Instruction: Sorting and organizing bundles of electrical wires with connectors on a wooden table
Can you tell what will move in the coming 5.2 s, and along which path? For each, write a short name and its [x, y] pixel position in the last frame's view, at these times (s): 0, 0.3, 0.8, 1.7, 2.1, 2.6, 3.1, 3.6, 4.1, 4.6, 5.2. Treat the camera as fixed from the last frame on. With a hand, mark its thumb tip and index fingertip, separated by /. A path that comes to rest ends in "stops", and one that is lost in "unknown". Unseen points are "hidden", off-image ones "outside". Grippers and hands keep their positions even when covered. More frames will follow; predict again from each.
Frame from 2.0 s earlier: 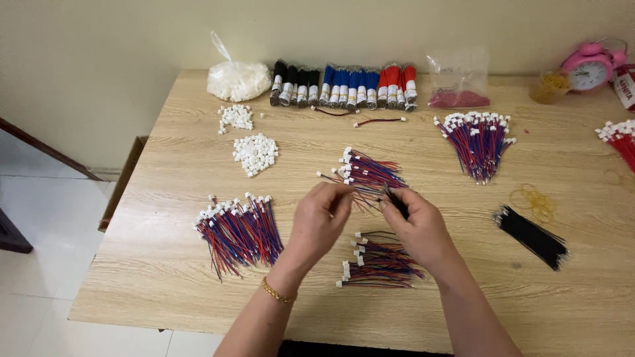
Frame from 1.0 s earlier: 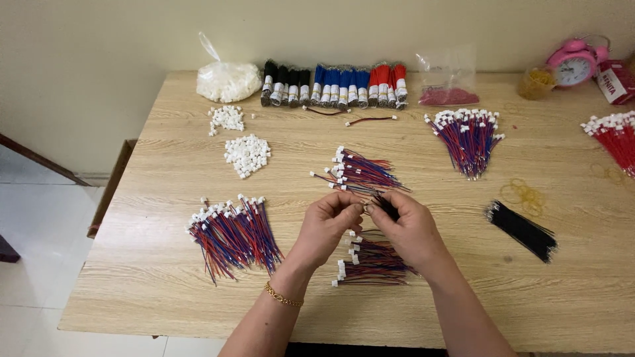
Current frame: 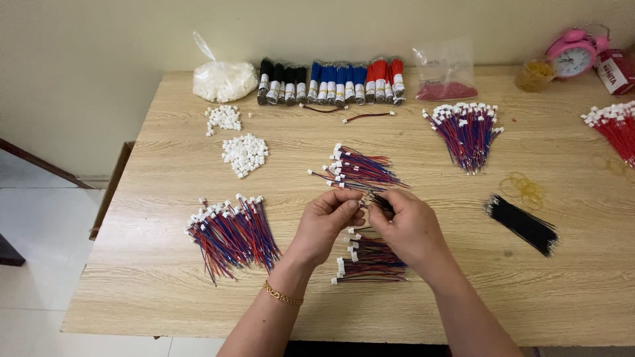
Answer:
small bunch of black wires: [382, 203] [378, 203] [379, 212] [412, 179] [387, 191] [384, 194] [388, 202] [386, 207] [386, 207] [402, 195] [395, 193]
red-blue wire with white connector: hidden hidden hidden hidden [352, 188] [368, 194] [367, 203] [364, 205] [366, 207] [373, 227] hidden
left hand: [353, 202]/[359, 196] [354, 204]/[359, 198] [358, 212]/[361, 207] [344, 198]/[344, 194] [345, 188]/[342, 183] [363, 197]/[365, 188] [365, 203]/[365, 200] [355, 202]/[361, 197] [360, 205]/[365, 200] [357, 223]/[361, 219] [332, 189]/[328, 184]
right hand: [368, 206]/[375, 205] [370, 207]/[376, 202] [363, 215]/[366, 213] [407, 181]/[398, 189] [381, 195]/[378, 195] [376, 195]/[373, 194] [370, 200]/[369, 199] [370, 206]/[368, 202] [372, 207]/[372, 204] [397, 193]/[390, 202] [387, 194]/[383, 187]

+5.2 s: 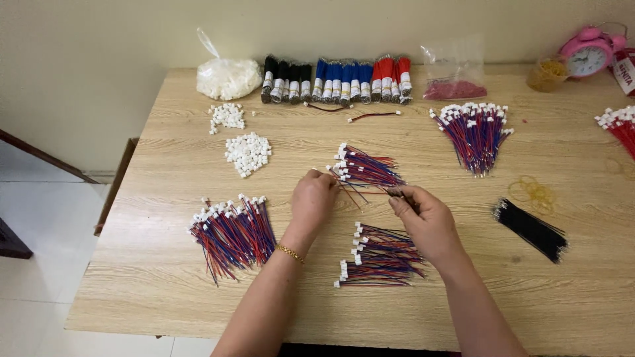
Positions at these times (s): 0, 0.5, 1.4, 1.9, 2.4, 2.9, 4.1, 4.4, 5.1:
small bunch of black wires: [402, 197] [393, 201] [394, 216] [395, 213] [390, 210] [389, 210] [385, 212] [383, 212] [395, 191]
red-blue wire with white connector: [351, 191] [354, 193] [371, 212] [373, 212] [371, 213] [371, 213] [365, 207] [361, 211] hidden
left hand: [336, 191]/[333, 185] [342, 194]/[345, 186] [359, 207]/[366, 201] [362, 207]/[368, 202] [359, 207]/[366, 201] [359, 207]/[365, 201] [363, 214]/[369, 209] [366, 221]/[368, 215] [332, 174]/[331, 168]
right hand: [393, 198]/[389, 191] [384, 203]/[379, 196] [378, 215]/[377, 215] [378, 213]/[385, 216] [375, 213]/[387, 219] [379, 214]/[384, 216] [374, 217]/[379, 219] [377, 214]/[379, 224] [395, 194]/[389, 197]

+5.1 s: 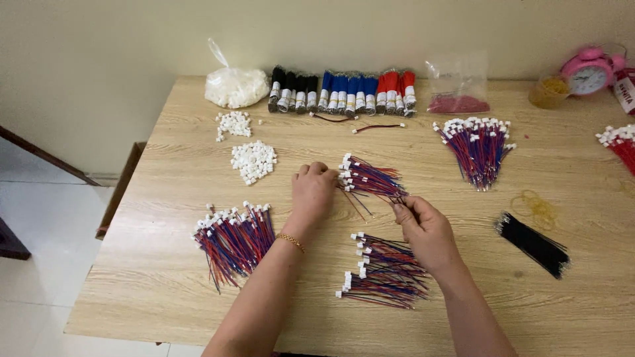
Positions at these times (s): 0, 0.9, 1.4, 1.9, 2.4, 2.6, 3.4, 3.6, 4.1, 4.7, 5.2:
small bunch of black wires: [400, 202] [393, 207] [398, 215] [401, 235] [402, 238] [400, 237] [398, 240] [398, 242] [402, 242] [400, 240] [395, 236]
red-blue wire with white connector: [347, 192] [346, 187] [344, 195] [375, 224] [373, 229] [372, 229] [372, 235] [372, 236] [374, 237] [374, 237] [378, 230]
left hand: [336, 184]/[335, 178] [333, 186]/[331, 182] [330, 186]/[329, 182] [371, 224]/[372, 219] [361, 226]/[370, 217] [364, 225]/[369, 215] [359, 224]/[368, 227] [360, 223]/[371, 227] [363, 224]/[372, 228] [366, 228]/[372, 230] [374, 228]/[375, 237]
right hand: [399, 206]/[393, 209] [388, 213]/[384, 211] [388, 214]/[382, 214] [383, 230]/[381, 228] [384, 234]/[386, 230] [381, 236]/[381, 233] [382, 240]/[386, 239] [382, 240]/[386, 238] [385, 239]/[388, 238] [389, 242]/[391, 238] [382, 237]/[384, 239]

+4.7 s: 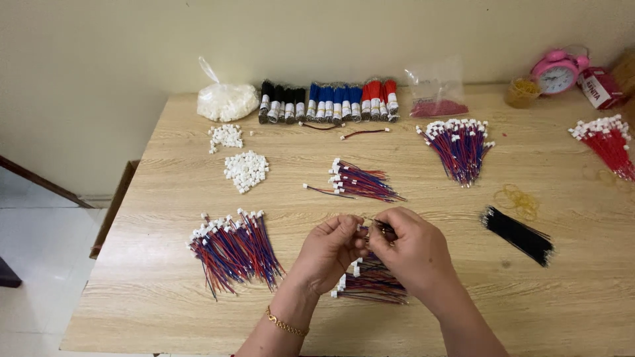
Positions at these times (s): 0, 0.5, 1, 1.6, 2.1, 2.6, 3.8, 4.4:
small bunch of black wires: [385, 229] [381, 227] [412, 197] [391, 207] [388, 218] [388, 216] [377, 224] [397, 198]
red-blue wire with white connector: [328, 192] [328, 192] [328, 191] [328, 193] [365, 211] [361, 215] [364, 220] hidden
left hand: [353, 222]/[360, 223] [361, 221]/[362, 230] [308, 189]/[303, 173] [315, 194]/[316, 187] [362, 214]/[363, 217] [352, 212]/[361, 209] [357, 221]/[363, 220] [340, 203]/[336, 199]
right hand: [375, 232]/[376, 228] [369, 229]/[371, 231] [408, 202]/[400, 201] [378, 208]/[373, 204] [370, 217]/[369, 217] [370, 210]/[368, 211] [364, 220]/[368, 226] [394, 200]/[387, 206]

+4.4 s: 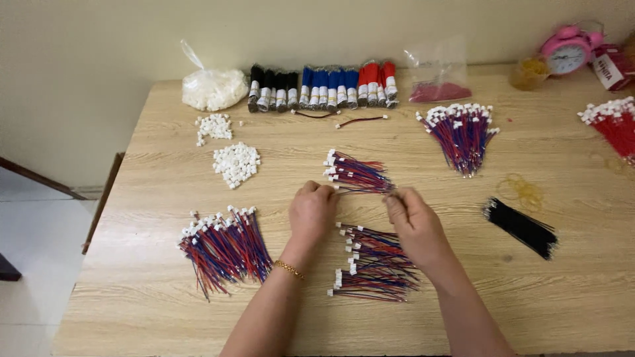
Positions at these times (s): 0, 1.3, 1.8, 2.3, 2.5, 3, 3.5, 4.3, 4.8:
small bunch of black wires: [396, 196] [383, 217] [388, 218] [386, 219] [386, 218] [382, 218] [386, 213] [398, 203] [395, 202]
red-blue wire with white connector: [354, 192] [365, 216] [363, 216] [364, 219] [364, 220] [363, 219] [363, 218] [373, 224] [377, 218]
left hand: [335, 197]/[331, 193] [361, 216]/[362, 212] [352, 213]/[358, 206] [353, 216]/[360, 210] [355, 217]/[360, 210] [354, 216]/[360, 210] [351, 214]/[357, 209] [358, 221]/[361, 216] [341, 191]/[338, 188]
right hand: [392, 199]/[384, 204] [369, 218]/[368, 214] [374, 216]/[372, 214] [372, 219]/[375, 218] [370, 218]/[375, 216] [371, 220]/[375, 220] [372, 219]/[372, 220] [390, 205]/[382, 211] [382, 202]/[380, 202]

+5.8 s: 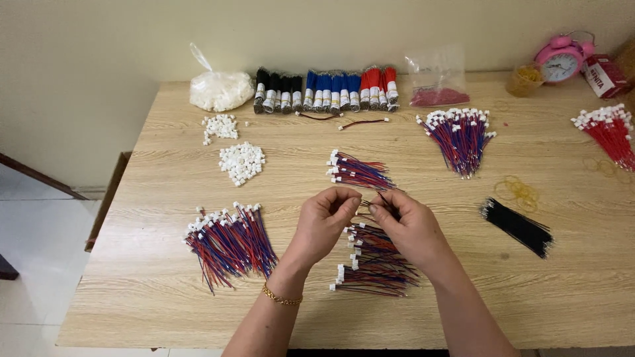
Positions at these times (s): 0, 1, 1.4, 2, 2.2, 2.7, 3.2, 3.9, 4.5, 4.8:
small bunch of black wires: [388, 206] [386, 204] [382, 205] [377, 205] [376, 204] [380, 200] [391, 186] [384, 205] [382, 203] [377, 202]
red-blue wire with white connector: hidden hidden hidden hidden hidden hidden [353, 177] [363, 198] stops
left hand: [357, 200]/[359, 196] [352, 200]/[359, 197] [355, 201]/[360, 199] [353, 206]/[357, 204] [358, 206]/[362, 205] [356, 206]/[357, 203] [337, 183]/[333, 177] [356, 199]/[358, 194] [349, 200]/[354, 194] [351, 203]/[355, 196]
right hand: [374, 209]/[370, 205] [371, 207]/[371, 208] [369, 209]/[372, 210] [364, 207]/[367, 208] [365, 207]/[368, 210] [374, 199]/[378, 208] [385, 189]/[382, 192] [368, 204]/[363, 202] [369, 202]/[370, 196] [370, 202]/[368, 195]

